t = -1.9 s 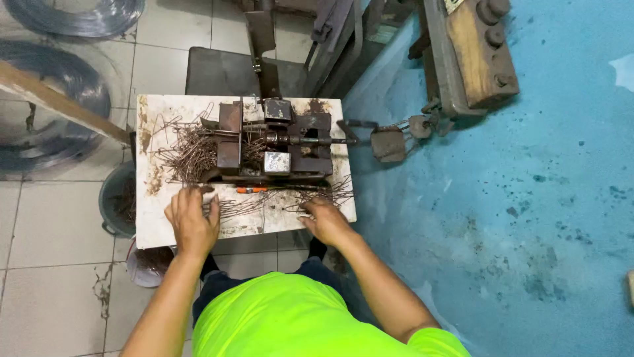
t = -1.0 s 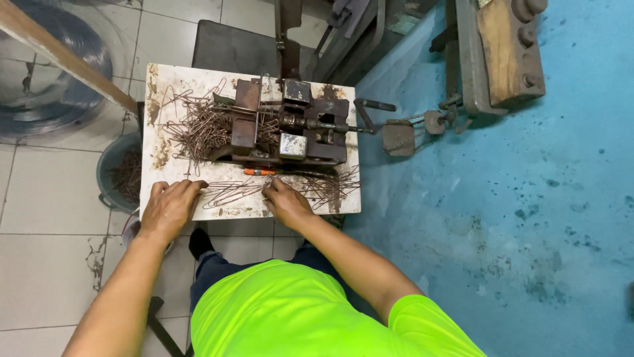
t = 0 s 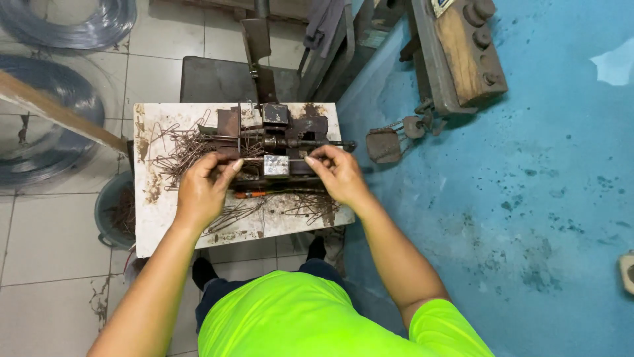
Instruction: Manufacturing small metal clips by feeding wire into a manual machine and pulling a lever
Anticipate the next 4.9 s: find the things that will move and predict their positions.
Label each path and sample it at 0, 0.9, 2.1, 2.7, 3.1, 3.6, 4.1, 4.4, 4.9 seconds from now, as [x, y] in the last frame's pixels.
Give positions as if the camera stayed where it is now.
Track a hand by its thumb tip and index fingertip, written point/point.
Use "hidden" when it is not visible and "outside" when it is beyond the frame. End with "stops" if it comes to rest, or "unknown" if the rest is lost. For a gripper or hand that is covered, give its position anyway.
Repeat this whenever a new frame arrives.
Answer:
dark steel press lever with tubular handle: [259, 30] [259, 30] [259, 30] [259, 30] [266, 27] [283, 152] [284, 168] stops
black metal crank handle: [347, 146] [347, 146] [339, 107] [346, 163] [353, 175] [392, 163] [335, 143] [342, 145] [334, 163]
thin bent wire piece: [269, 159] [253, 142] hidden hidden hidden hidden hidden hidden hidden
left hand: [242, 165]/[239, 160] [254, 153]/[249, 143] [242, 161]/[250, 127] [258, 83]/[247, 52] outside [317, 169]/[311, 165] [312, 211]/[304, 211] [311, 211]/[301, 214] [310, 213]/[300, 216]
right hand: [310, 166]/[311, 161] [262, 167]/[262, 169] [335, 161]/[339, 119] [326, 199]/[330, 172] [330, 210]/[335, 181] [386, 196]/[377, 176] [335, 162]/[330, 152] [382, 193]/[380, 176] [347, 191]/[349, 189]

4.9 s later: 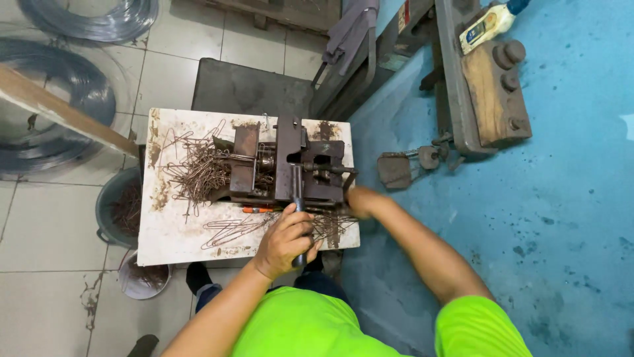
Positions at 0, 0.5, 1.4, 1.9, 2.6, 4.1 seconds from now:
dark steel press lever with tubular handle: [296, 190] [297, 188] [297, 189] [299, 190] [312, 163] [303, 64]
black metal crank handle: [349, 188] [353, 138] [350, 192] [371, 129] [412, 174] [368, 221]
left hand: [323, 241]/[312, 242] [324, 239]/[314, 241] [323, 240]/[312, 242] [322, 238]/[313, 240] [342, 200]/[327, 207] [272, 164]/[276, 158]
right hand: [355, 211]/[357, 209] [356, 131]/[357, 124] [342, 217]/[348, 215] [380, 115]/[384, 101] [422, 172]/[422, 156] [362, 244]/[366, 229]

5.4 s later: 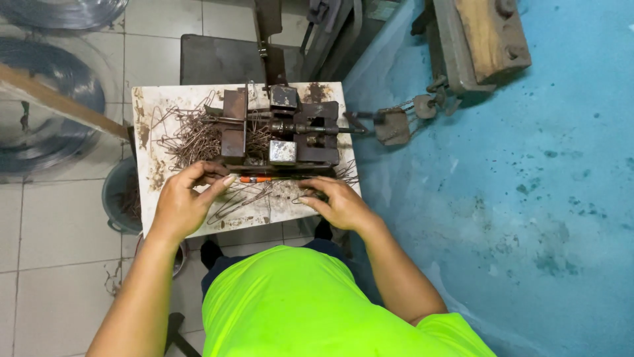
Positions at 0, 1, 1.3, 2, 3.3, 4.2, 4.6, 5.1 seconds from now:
dark steel press lever with tubular handle: [268, 15] [268, 15] [268, 15] [268, 15] [268, 15] [291, 108] [290, 148] [288, 149]
black metal crank handle: [357, 122] [357, 122] [357, 122] [357, 122] [354, 152] [367, 171] [373, 76] [358, 158]
thin bent wire piece: [263, 178] [263, 119] [263, 119] [254, 121] hidden hidden hidden hidden
left hand: [229, 185]/[224, 175] [257, 153]/[250, 121] [256, 154]/[253, 124] [245, 140]/[249, 127] [259, 142]/[257, 95] [322, 106]/[307, 102] [319, 196]/[307, 197] [316, 192]/[307, 198]
right hand: [304, 201]/[298, 186] [283, 123]/[284, 120] [283, 128]/[285, 127] [329, 153]/[329, 145] [338, 174]/[344, 157] [356, 204]/[351, 184] [383, 65]/[391, 51] [379, 204]/[372, 189]

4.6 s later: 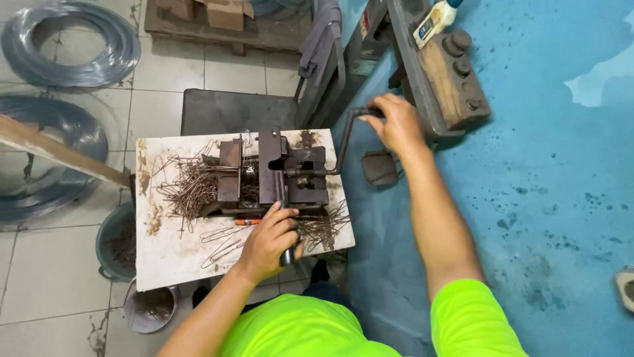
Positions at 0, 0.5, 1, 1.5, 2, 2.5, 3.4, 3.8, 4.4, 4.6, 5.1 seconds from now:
dark steel press lever with tubular handle: [279, 193] [278, 195] [277, 197] [278, 195] [279, 194] [280, 195] [270, 107] [259, 79] [254, 70] stops
black metal crank handle: [347, 133] [340, 208] [334, 181] [330, 135] [347, 150] [335, 208] [360, 209] [368, 219] [365, 227] [366, 227] [369, 223]
left hand: [307, 238]/[295, 239] [304, 235]/[295, 241] [304, 238]/[295, 243] [304, 235]/[295, 242] [306, 233]/[296, 241] [305, 233]/[295, 241] [295, 79]/[265, 100] [270, 78]/[250, 38] [250, 173]/[243, 183] stops
right hand: [361, 118]/[367, 107] [365, 244]/[357, 229] [339, 206]/[339, 200] [338, 129]/[339, 118] [377, 153]/[377, 140] [352, 244]/[350, 234] [377, 222]/[377, 204] [381, 239]/[377, 224] [372, 246]/[370, 231] [372, 247]/[371, 232] [377, 240]/[375, 224]

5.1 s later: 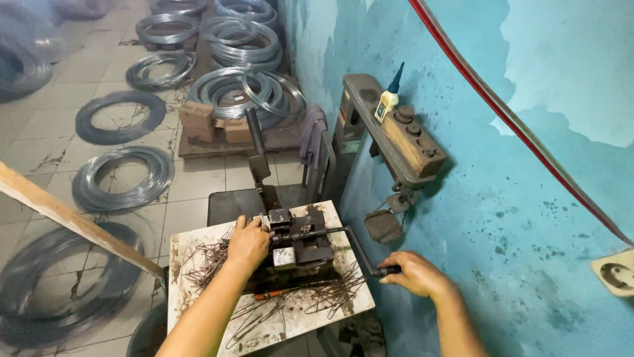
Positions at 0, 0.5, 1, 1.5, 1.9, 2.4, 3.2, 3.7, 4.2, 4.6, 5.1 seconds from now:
black metal crank handle: [363, 257] [357, 259] [352, 260] [338, 224] [338, 224] [338, 224] [338, 224] [338, 224] [338, 224] [333, 220] [330, 234]
thin bent wire piece: hidden hidden hidden hidden hidden [278, 273] [262, 238] [267, 244] hidden hidden hidden
left hand: [262, 241]/[261, 248] [266, 239]/[263, 243] [262, 245]/[262, 234] [235, 347]/[227, 340] [218, 329]/[216, 323] [256, 276]/[254, 273] [251, 260]/[246, 238] [262, 249]/[258, 243] [255, 250]/[256, 252] [253, 254]/[255, 253] [258, 263]/[255, 241]
right hand: [382, 281]/[378, 267] [378, 287]/[376, 274] [372, 290]/[369, 278] [334, 307]/[332, 290] [342, 306]/[340, 295] [305, 275]/[301, 270] [287, 234]/[289, 232] [279, 247]/[280, 245] [278, 313]/[269, 303] [341, 249]/[344, 226] [331, 245]/[334, 241]

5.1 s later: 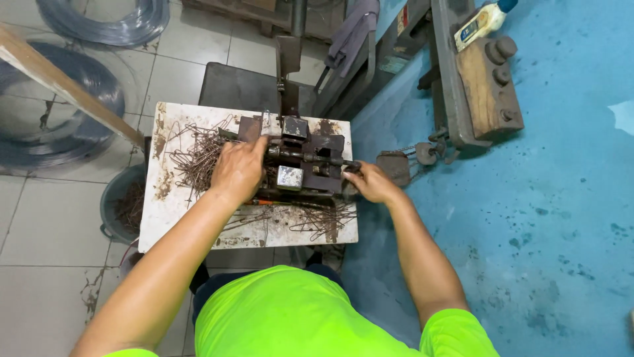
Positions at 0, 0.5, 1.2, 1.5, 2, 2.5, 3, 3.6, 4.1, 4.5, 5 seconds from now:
dark steel press lever with tubular handle: [291, 45] [291, 45] [303, 55] [296, 171] [299, 176] [298, 175] [298, 176] [299, 172] [299, 174] [296, 170] [303, 149]
black metal crank handle: [351, 168] [348, 176] [349, 187] [382, 180] [350, 189] [352, 164] [351, 138] [357, 126] [374, 185] [380, 125] [393, 165]
left hand: [260, 173]/[263, 146] [257, 171]/[272, 133] [348, 25]/[333, 19] [323, 221]/[313, 219] [324, 222]/[314, 224] [322, 217]/[310, 222] [323, 218]/[310, 223] [324, 216]/[312, 221] [323, 215]/[311, 220] [322, 212]/[310, 217] [336, 174]/[321, 181]
right hand: [345, 177]/[348, 173] [345, 192]/[349, 183] [349, 223]/[345, 198] [399, 203]/[401, 180] [347, 213]/[351, 214] [346, 178]/[345, 168] [352, 135]/[354, 130] [362, 118]/[363, 112] [386, 218]/[387, 207] [400, 117]/[403, 102] [412, 176]/[414, 161]

